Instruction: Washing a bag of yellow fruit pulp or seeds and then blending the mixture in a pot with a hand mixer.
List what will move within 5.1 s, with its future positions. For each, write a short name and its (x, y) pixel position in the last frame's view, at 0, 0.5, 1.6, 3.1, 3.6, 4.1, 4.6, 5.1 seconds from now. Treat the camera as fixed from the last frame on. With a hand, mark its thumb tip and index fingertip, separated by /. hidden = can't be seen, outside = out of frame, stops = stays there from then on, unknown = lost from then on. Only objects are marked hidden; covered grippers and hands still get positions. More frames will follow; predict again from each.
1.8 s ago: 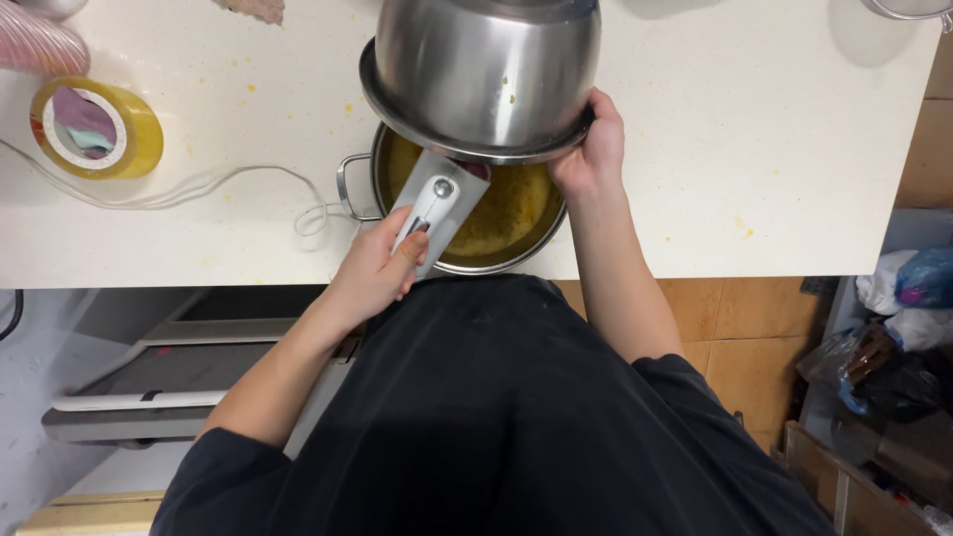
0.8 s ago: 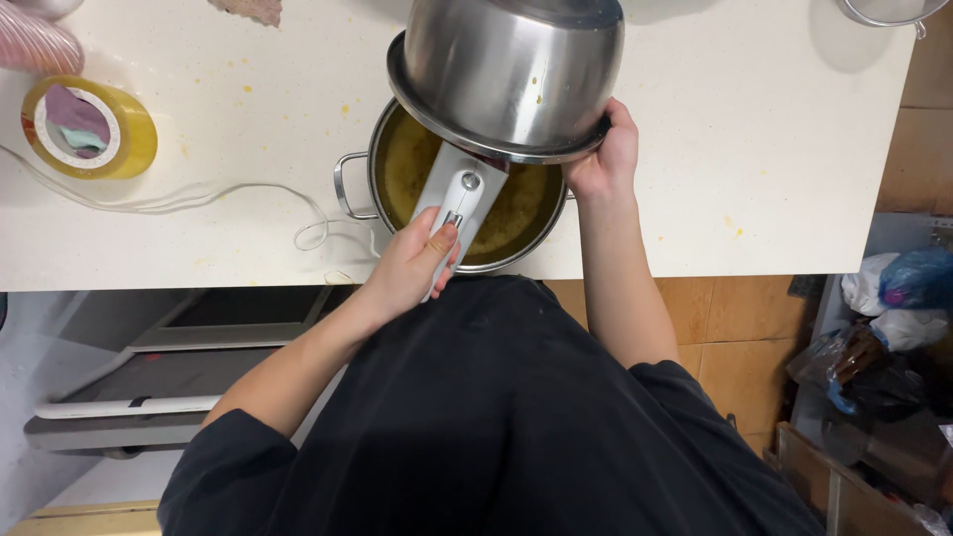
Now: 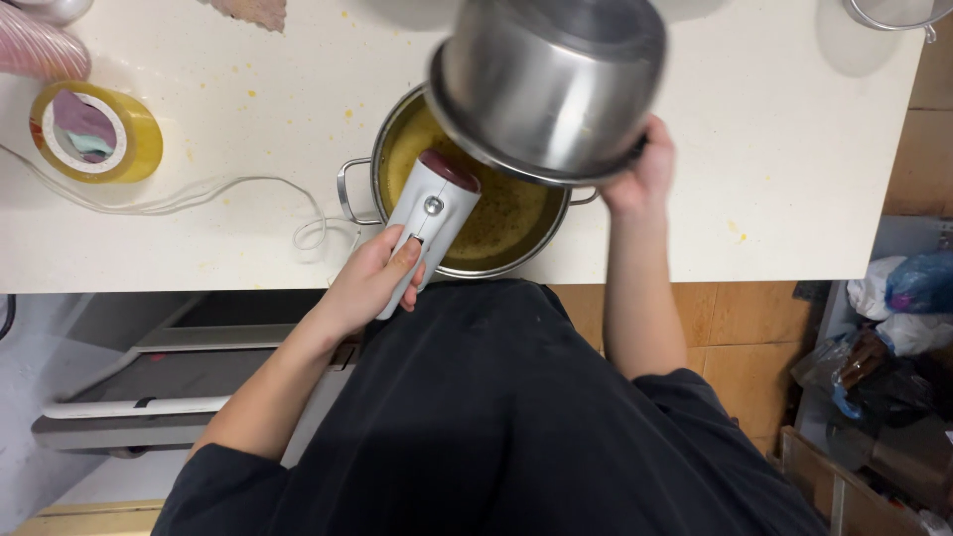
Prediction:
stainless steel bowl: (548, 86) (747, 157) (718, 168) stops
white and maroon hand mixer: (429, 217) (424, 228) (423, 267) (348, 282) (359, 268) (363, 273) (355, 269) (366, 252)
metal mixer beater: hidden (458, 169) (450, 191) (400, 198) (408, 181) (423, 196) (392, 191) (457, 183)
metal mixer beater: hidden (479, 192) (476, 198) (425, 219) (431, 202) (440, 217) (412, 208) (473, 205)
left hand: (415, 237)/(426, 251) (414, 261)/(403, 279) (387, 317)/(407, 325) (302, 337)/(318, 329) (306, 322)/(326, 310) (310, 334)/(317, 315) (308, 345)/(348, 311) (323, 293)/(329, 306)
right hand: (642, 115)/(614, 101) (786, 219)/(756, 188) (755, 225)/(736, 217) (534, 244)/(533, 240) (420, 254)/(403, 248) (411, 219)/(400, 226) (432, 211)/(421, 217) (441, 208)/(427, 208)

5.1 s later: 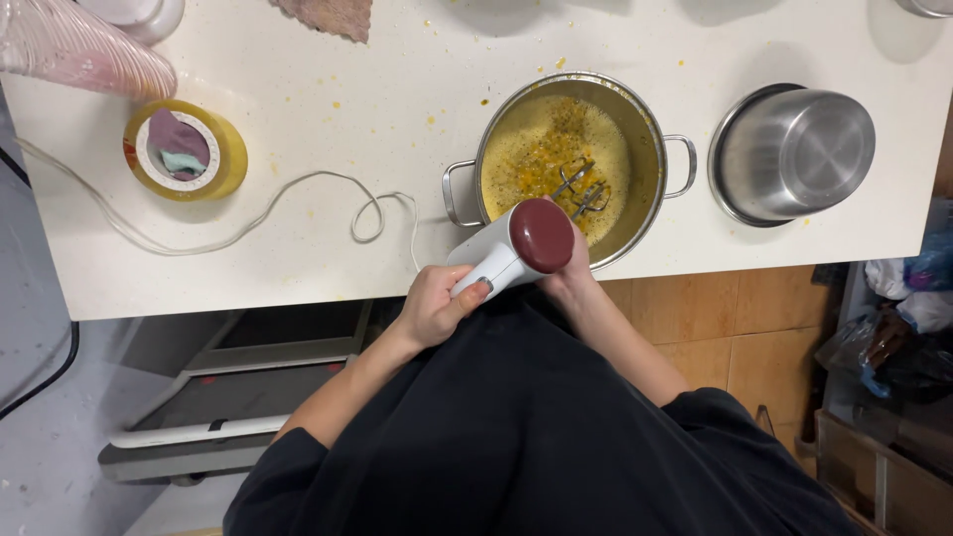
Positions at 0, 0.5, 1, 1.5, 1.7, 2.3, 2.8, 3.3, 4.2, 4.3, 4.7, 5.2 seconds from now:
white and maroon hand mixer: (515, 249) (476, 269) (368, 209) (353, 213) stops
metal mixer beater: (570, 179) (587, 162) (593, 162) (583, 176) (568, 184) (565, 174) (566, 200) (569, 194) (573, 180) (572, 184) (572, 175) (581, 173)
metal mixer beater: (588, 199) (603, 181) (623, 169) (623, 183) (613, 191) (617, 177) (605, 175) (616, 153) (619, 150) (596, 176) (613, 139) (614, 146)
left hand: (485, 291)/(472, 306) (432, 321)/(424, 322) (346, 267)/(369, 259) (431, 298)/(435, 292) (547, 244)/(556, 233) (542, 209)/(536, 218) (547, 224)/(537, 228) (545, 220)/(535, 221) (547, 211)/(540, 207) (549, 210)/(542, 206) (547, 207)/(538, 204) (551, 203)/(544, 196)
right hand: (553, 205)/(539, 205) (570, 178)/(556, 190) (584, 202)/(578, 218) (583, 229)/(576, 247) (574, 239)/(570, 258) (626, 226)/(618, 233) (623, 210)/(621, 217) (641, 188)/(642, 194) (647, 190)/(641, 177) (632, 206)/(623, 194) (637, 178)/(632, 165) (642, 182)/(631, 172)

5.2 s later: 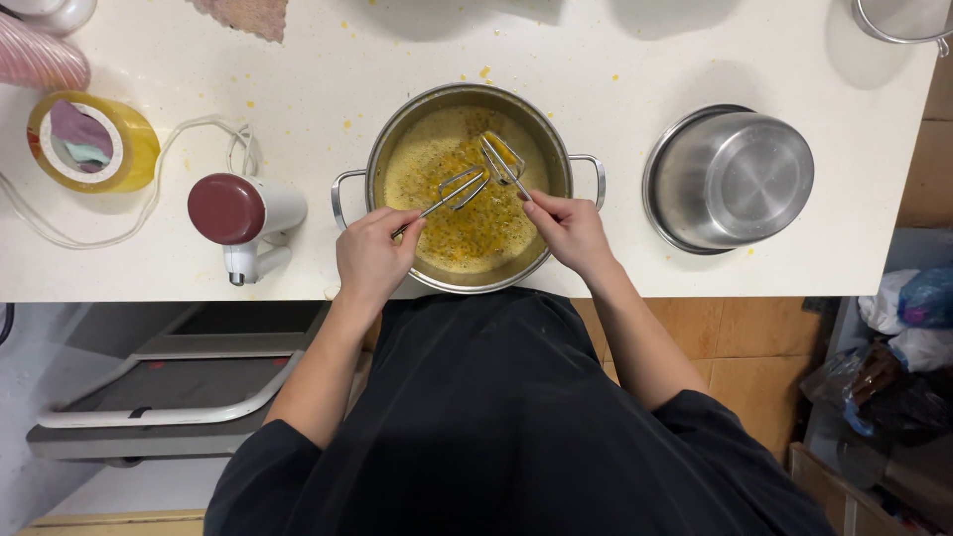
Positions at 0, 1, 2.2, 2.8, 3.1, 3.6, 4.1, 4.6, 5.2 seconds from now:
metal mixer beater: (457, 192) (493, 169) (493, 170) (484, 164) (492, 170) (493, 172) (475, 162) (495, 180) (475, 158)
metal mixer beater: (505, 165) (492, 238) (503, 231) (503, 229) (503, 233) (513, 230) (516, 230) (506, 238) (507, 238)
left hand: (422, 222)/(418, 214) (473, 216)/(464, 207) (471, 215)/(462, 215) (462, 207)/(461, 186) (466, 213)/(464, 212) (461, 207)/(452, 214) (466, 215)/(443, 217) (473, 225)/(460, 229) (466, 208)/(455, 212)
right hand: (530, 205)/(526, 193) (523, 258)/(517, 242) (535, 252)/(532, 239) (539, 251)/(535, 238) (540, 256)/(533, 242) stops

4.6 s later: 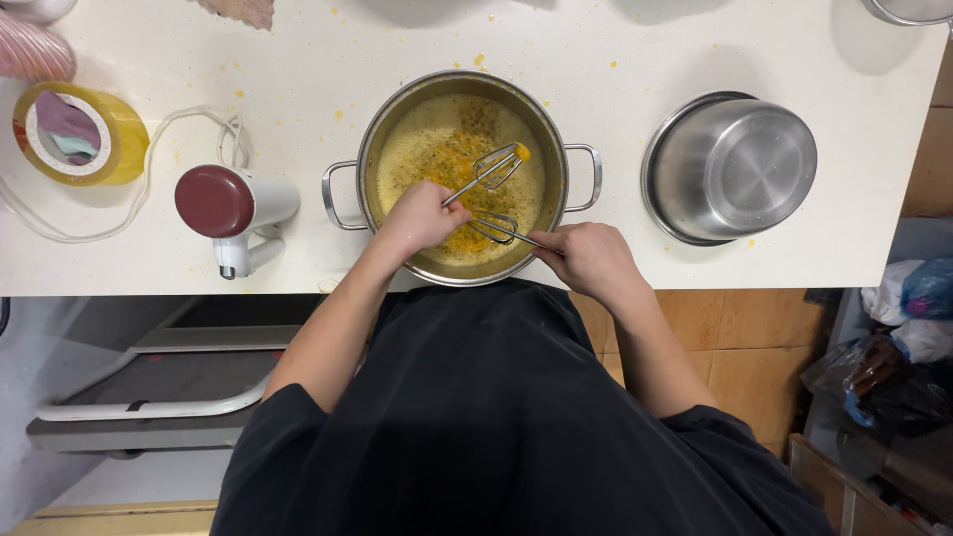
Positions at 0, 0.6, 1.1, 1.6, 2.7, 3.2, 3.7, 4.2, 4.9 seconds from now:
metal mixer beater: (490, 170) (470, 148) (496, 175) (463, 146) (448, 147) (468, 143) (457, 134) (470, 138) (472, 145)
metal mixer beater: (500, 229) (502, 229) (490, 246) (511, 227) (512, 222) (506, 208) stops
left hand: (468, 216)/(454, 220) (461, 199)/(450, 203) (468, 226)/(461, 234) (449, 198)/(443, 187) (430, 200)/(417, 198) (462, 194)/(459, 197) (459, 191)/(458, 195) (471, 198)/(466, 183) (465, 189)/(464, 183)
right hand: (537, 253)/(532, 238) (540, 251)/(535, 235) (534, 265)/(523, 247) (549, 250)/(542, 236) (544, 248)/(540, 235) (539, 238)/(535, 225) stops

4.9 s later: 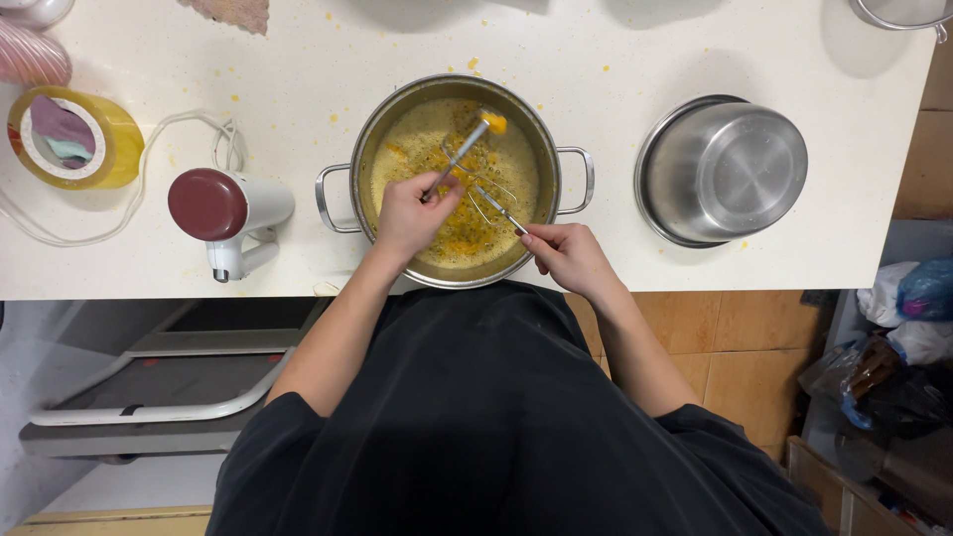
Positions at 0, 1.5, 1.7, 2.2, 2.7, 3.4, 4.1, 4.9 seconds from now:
metal mixer beater: (465, 147) (435, 130) (447, 129) (450, 166) (466, 204) (482, 194) (498, 206) (502, 216)
metal mixer beater: (497, 207) (512, 194) (518, 174) (503, 179) (499, 208) (514, 202) (536, 211) (552, 222)
left hand: (457, 192)/(457, 185) (443, 178)/(444, 171) (445, 179)/(458, 186) (478, 214)/(493, 218) (439, 178)/(429, 153) (446, 183)/(436, 149) (430, 189)/(426, 153) (447, 188)/(442, 182)
right hand: (524, 239)/(516, 235) (538, 230)/(531, 228) (535, 222)/(523, 228) (490, 228)/(493, 223) (499, 249)/(501, 241) (522, 242)/(525, 231) (542, 251)/(541, 242) (553, 256)/(564, 259)

